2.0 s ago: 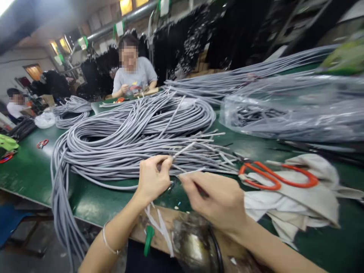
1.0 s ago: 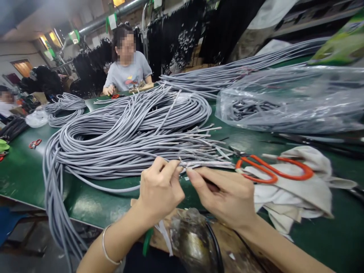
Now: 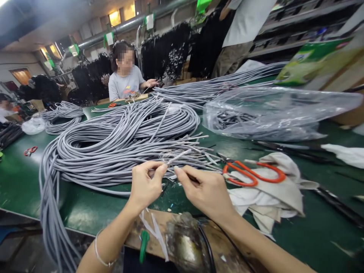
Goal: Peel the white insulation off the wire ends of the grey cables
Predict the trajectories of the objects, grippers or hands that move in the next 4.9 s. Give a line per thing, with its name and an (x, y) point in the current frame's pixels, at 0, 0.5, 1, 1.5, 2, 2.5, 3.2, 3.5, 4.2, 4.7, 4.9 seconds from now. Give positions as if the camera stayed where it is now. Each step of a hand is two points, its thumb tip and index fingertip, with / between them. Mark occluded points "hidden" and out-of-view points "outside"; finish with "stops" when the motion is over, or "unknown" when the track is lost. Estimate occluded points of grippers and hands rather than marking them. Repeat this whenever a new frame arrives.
grey cable with white stripped end: (169, 163) (171, 168) (172, 164) (178, 170) (169, 162) (174, 167) (173, 167) (176, 171) (173, 169) (171, 170) (170, 166)
thin dark pick tool: (193, 180) (196, 194) (196, 182) (201, 180) (198, 180) (200, 180) (198, 176) hidden hidden hidden hidden
left hand: (165, 165)/(169, 168) (167, 170)/(174, 167) (163, 166)/(171, 169) (172, 173)/(179, 172) (161, 164)/(170, 169) (168, 169)/(176, 173) (169, 168)/(177, 174) (175, 172)/(176, 172) (167, 169)/(171, 169) (166, 172)/(171, 172) (164, 168)/(169, 170)
right hand: (175, 168)/(183, 187) (175, 181)/(183, 200) (180, 169)/(184, 186) (182, 168)/(188, 188) (181, 167)/(188, 184) (178, 168)/(185, 186) (178, 167)/(175, 171) (193, 156)/(193, 161) (185, 171)/(183, 175) (201, 173)/(199, 188) unknown

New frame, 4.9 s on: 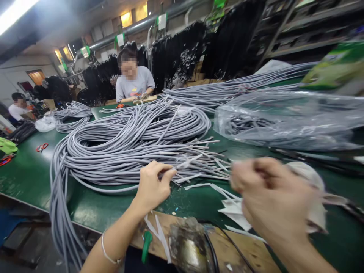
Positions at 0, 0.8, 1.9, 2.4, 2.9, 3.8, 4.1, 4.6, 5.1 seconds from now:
grey cable with white stripped end: (176, 168) (183, 172) (177, 168) (178, 168) (179, 167) (183, 174) (179, 171) (163, 171) (154, 154)
thin dark pick tool: hidden (219, 174) hidden hidden hidden hidden hidden hidden (214, 218)
left hand: (170, 170)/(175, 172) (179, 174)/(183, 174) (173, 168)/(176, 170) (176, 171)/(181, 175) (178, 172)/(181, 169) (178, 177)/(188, 178) (176, 171)/(184, 175) (184, 177)/(179, 177) (154, 146)/(155, 173)

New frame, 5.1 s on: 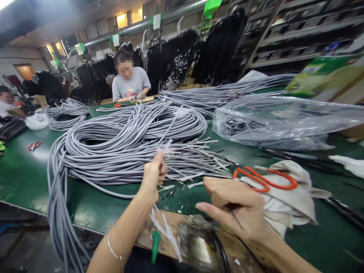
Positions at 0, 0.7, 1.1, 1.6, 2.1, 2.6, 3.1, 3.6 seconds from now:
grey cable with white stripped end: (164, 153) (189, 170) (184, 168) (188, 169) (187, 170) (185, 170) (195, 171) (184, 169)
thin dark pick tool: (235, 217) hidden hidden hidden hidden hidden (229, 180) hidden
left hand: (165, 144)/(164, 173) (199, 170)/(193, 181) (182, 169)/(185, 169) (181, 170)/(186, 172) (183, 172)/(187, 176) (183, 173)/(187, 170) (185, 174)/(198, 173) (186, 173)/(180, 178)
right hand: (196, 197)/(230, 218) (198, 163)/(198, 171) (194, 169)/(187, 172) (205, 169)/(202, 171) (201, 171)/(197, 176) (201, 174)/(198, 180) (201, 167)/(197, 172) (217, 158)/(210, 147)

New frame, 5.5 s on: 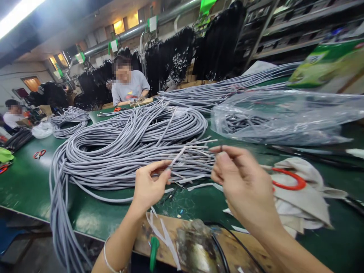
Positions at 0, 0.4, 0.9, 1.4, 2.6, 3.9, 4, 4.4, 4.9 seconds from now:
grey cable with white stripped end: (171, 165) (169, 164) (173, 168) (176, 166) (172, 168) (178, 175) stops
thin dark pick tool: hidden (196, 186) (201, 186) (215, 188) hidden hidden hidden hidden hidden
left hand: (174, 170)/(173, 163) (172, 167)/(173, 165) (175, 171)/(178, 169) (175, 170)/(179, 170) (177, 170)/(176, 169) (177, 174)/(182, 179) (180, 175)/(182, 179) (179, 174)/(182, 179) (178, 176)/(182, 170)
right hand: (212, 155)/(205, 154) (178, 175)/(177, 189) (180, 175)/(181, 189) (186, 173)/(184, 184) (201, 167)/(190, 171) (187, 169)/(188, 176) (185, 169)/(186, 176) (182, 173)/(179, 175) (187, 170)/(184, 173)

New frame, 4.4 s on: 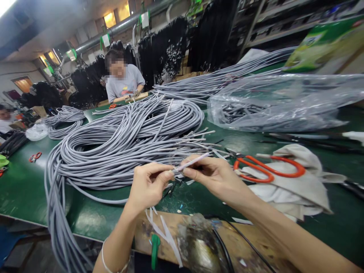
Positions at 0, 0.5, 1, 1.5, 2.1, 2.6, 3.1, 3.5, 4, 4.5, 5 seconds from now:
thin dark pick tool: hidden hidden hidden (198, 179) (207, 180) (209, 179) (208, 183) (208, 187) (208, 193) hidden hidden
left hand: (177, 171)/(180, 175) (176, 172)/(180, 166) (176, 171)/(180, 175) (179, 165)/(169, 170) (180, 169)/(177, 171) (174, 172)/(183, 170) (186, 179)/(175, 186) (181, 179)/(175, 178) (187, 182)/(182, 184) (183, 176)/(161, 188) (178, 167)/(175, 166)
right hand: (180, 169)/(177, 171) (184, 167)/(182, 169) (182, 170)/(185, 174) (174, 178)/(188, 182) (179, 173)/(179, 174) (187, 169)/(186, 177) (185, 168)/(184, 174) (210, 161)/(207, 161) (185, 171)/(178, 174) unknown

